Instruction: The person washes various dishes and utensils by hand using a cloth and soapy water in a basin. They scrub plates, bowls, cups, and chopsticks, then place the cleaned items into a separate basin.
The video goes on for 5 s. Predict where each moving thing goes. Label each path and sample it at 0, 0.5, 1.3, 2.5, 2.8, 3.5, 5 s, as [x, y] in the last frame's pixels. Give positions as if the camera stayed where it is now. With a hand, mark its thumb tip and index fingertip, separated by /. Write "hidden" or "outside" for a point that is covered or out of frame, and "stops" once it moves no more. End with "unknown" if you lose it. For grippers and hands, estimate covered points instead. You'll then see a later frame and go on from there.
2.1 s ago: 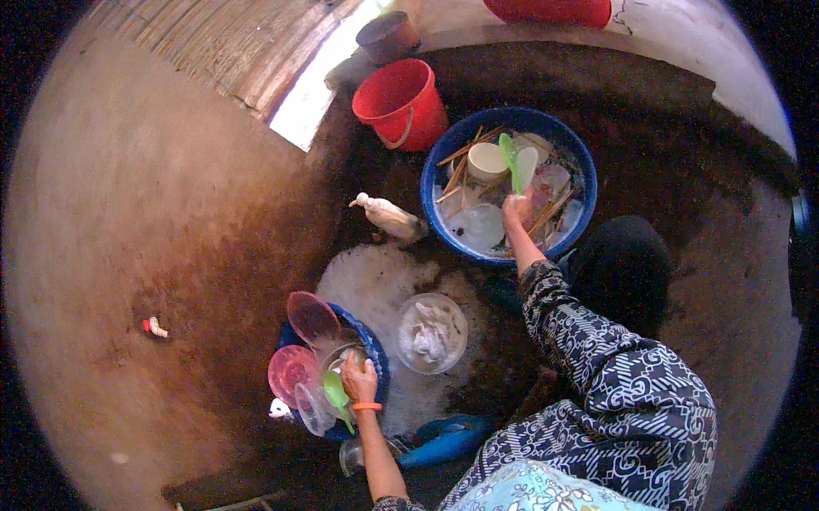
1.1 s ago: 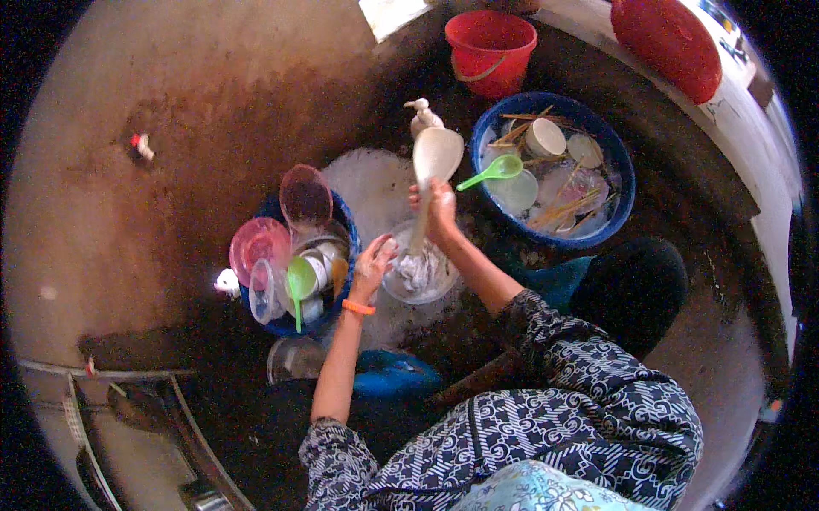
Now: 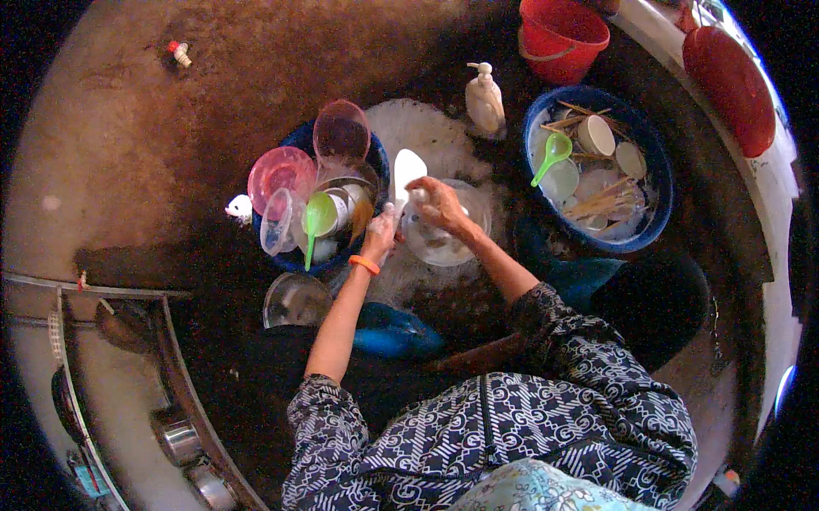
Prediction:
soapy white dishcloth: [424, 204] [405, 188] [404, 186] [418, 157] [438, 161] [440, 201] [413, 231]
left hand: [393, 207]/[399, 217] [389, 207]/[400, 226] [382, 219]/[388, 239] [387, 219]/[397, 222] [387, 213]/[397, 232] [362, 215]/[371, 236] [359, 206]/[365, 231]
right hand: [415, 203]/[412, 185] [416, 187]/[410, 167] [413, 199]/[417, 184] [427, 168]/[426, 152] [437, 179]/[438, 163] [445, 199]/[448, 185] [413, 195]/[405, 180]

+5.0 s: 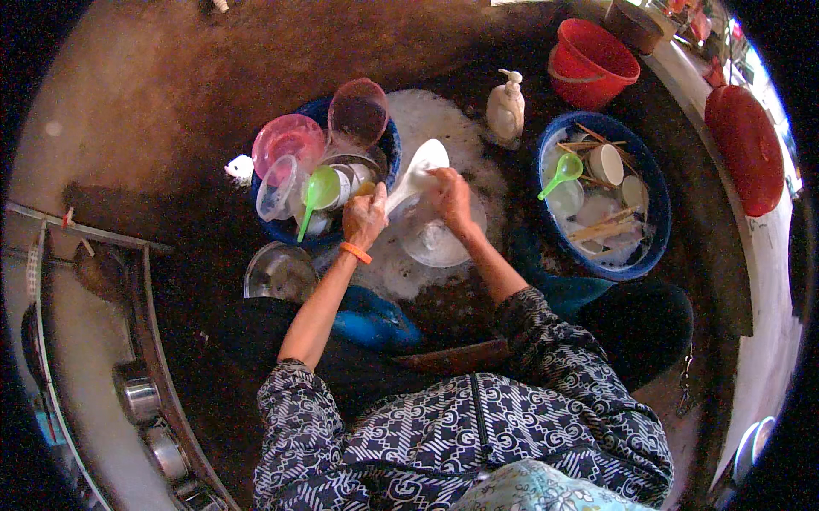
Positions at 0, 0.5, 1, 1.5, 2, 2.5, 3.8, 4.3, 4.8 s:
white rice paddle: [418, 172] [307, 172] [287, 160] stops
green plastic spoon: [564, 172] [564, 172] [567, 168] [575, 167] [390, 184] [407, 186] [432, 184] [436, 185] [440, 185]
soapy white dishcloth: [435, 235] [435, 235] [435, 235] [435, 235] [435, 235] [423, 210] [427, 207] [414, 206] [453, 193]
left hand: [381, 187]/[381, 213] [326, 172]/[332, 172] [363, 186]/[365, 182] [395, 189]/[401, 190] [391, 196]/[397, 197] [397, 203]/[397, 194] [406, 201]/[403, 206] [400, 216]/[394, 219] [420, 213]/[419, 223]
right hand: [435, 186]/[430, 171] [541, 176]/[527, 178] [576, 173]/[576, 173] [554, 158]/[545, 157] [406, 230]/[412, 215] [421, 213]/[417, 194] [426, 200]/[426, 195] [416, 212]/[406, 202] [447, 181]/[450, 175]

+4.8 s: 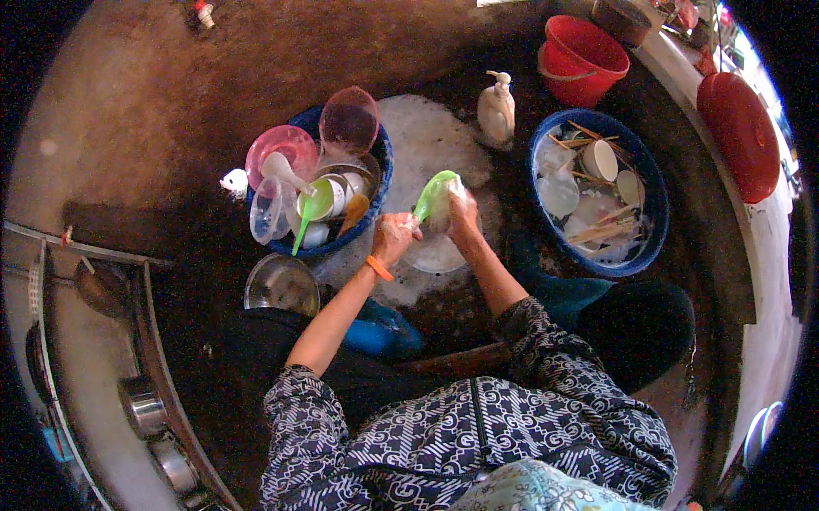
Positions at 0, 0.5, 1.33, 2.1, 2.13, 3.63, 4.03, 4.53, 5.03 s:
green plastic spoon: [433, 194] [407, 183] [316, 171] [322, 180] [322, 181] [330, 185] stops
soapy white dishcloth: [447, 202] [424, 190] [426, 218] [435, 234] stops
bundle of wooden chopsticks: [604, 227] [604, 227] [604, 227] [610, 229] [610, 228] [612, 226] [574, 201] [604, 215] [585, 208]
left hand: [414, 223]/[414, 233] [406, 207]/[405, 219] [312, 177]/[316, 176] [331, 178]/[336, 177] [333, 178]/[338, 177] [374, 197]/[378, 194] [376, 193]/[381, 190] [370, 200]/[374, 195] [372, 207]/[377, 204]
right hand: [440, 189]/[443, 183] [416, 195]/[420, 180] [420, 229]/[423, 210] [592, 217]/[615, 241] [590, 218]/[610, 239] [590, 230]/[595, 235] [562, 195]/[563, 194] [584, 195]/[581, 208] [578, 189]/[578, 190]

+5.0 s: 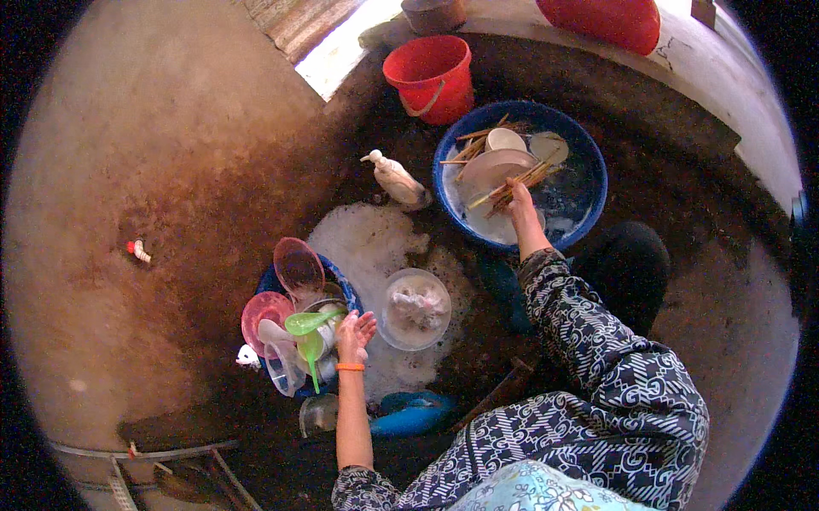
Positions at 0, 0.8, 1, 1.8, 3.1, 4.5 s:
soapy white dishcloth: [416, 305] [416, 305] [416, 305] [415, 289] [364, 308] [381, 263]
bundle of wooden chopsticks: [516, 187] [415, 143] [334, 252] [321, 292] [365, 266] [381, 306]
left hand: [353, 316]/[357, 311] [356, 303]/[359, 297] [351, 286]/[352, 278] [358, 299]/[364, 300] [383, 305]/[383, 298] [404, 329]/[411, 330]
right hand: [506, 175]/[507, 175] [435, 185]/[437, 184] [373, 267]/[376, 261] [405, 285]/[406, 275] [370, 302]/[365, 291] [375, 263]/[380, 255]

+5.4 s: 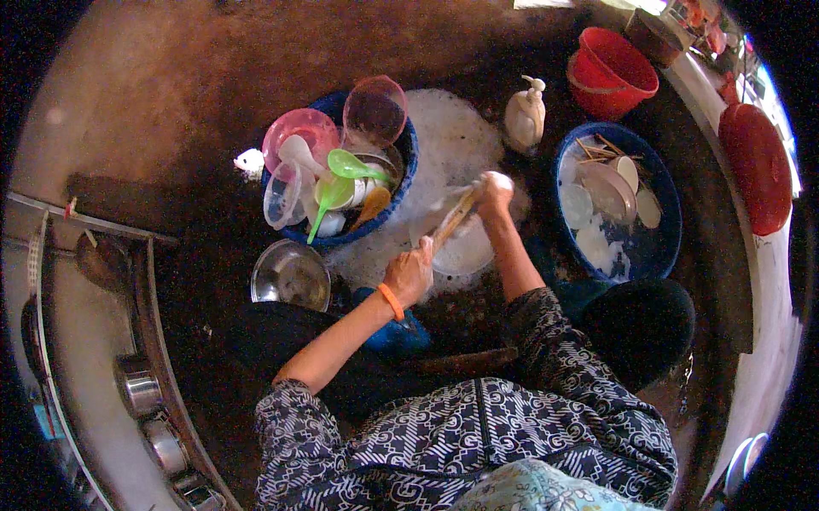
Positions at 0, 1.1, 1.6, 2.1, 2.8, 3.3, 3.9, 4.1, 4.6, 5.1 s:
soapy white dishcloth: [493, 185] [459, 192] [415, 217] [469, 220] [443, 208] [460, 202] [447, 198] [468, 186] [489, 200] [451, 197]
bundle of wooden chopsticks: [454, 218] [433, 181] [423, 240] [390, 186] [442, 196] [442, 226] [427, 222] [443, 225] [418, 200] [433, 203]
left hand: [428, 250]/[422, 246] [430, 230]/[419, 228] [402, 204]/[403, 193] [368, 213]/[363, 200] [424, 231]/[427, 234] [442, 256]/[440, 240] [429, 239]/[422, 236] [442, 251]/[435, 245] [424, 235]/[422, 234] [436, 236]/[436, 243]
right hand: [475, 177]/[476, 177] [455, 178]/[448, 174] [406, 237]/[411, 223] [457, 218]/[474, 200] [427, 198]/[435, 196] [471, 177]/[480, 175] [433, 192]/[437, 180] [454, 188]/[455, 184] [504, 178]/[500, 171] [445, 188]/[450, 179]

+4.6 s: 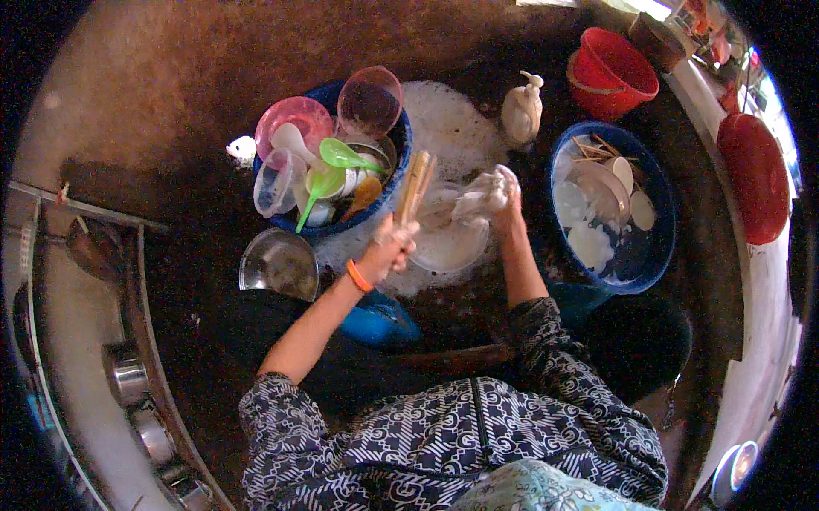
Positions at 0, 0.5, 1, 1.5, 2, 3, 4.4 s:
soapy white dishcloth: [484, 194] [446, 190] [448, 187] [483, 193] [444, 200] [447, 227] [447, 227]
bundle of wooden chopsticks: [412, 192] [428, 195] [420, 194] [448, 225] [430, 193] [310, 145] [317, 142]
pink floral plate: [600, 192] [600, 192] [600, 192] [600, 192] [600, 192] [600, 192] [544, 101]
left hand: [417, 228]/[414, 227] [429, 229]/[429, 236] [402, 222]/[400, 215] [416, 258]/[419, 230] [435, 228]/[427, 238] [330, 177]/[311, 156] [371, 168]/[384, 171]
right hand: [499, 173]/[495, 166] [439, 180]/[444, 172] [455, 168]/[457, 167] [483, 177]/[489, 174] [422, 183]/[426, 187] [523, 149]/[523, 149] [537, 143]/[544, 141]

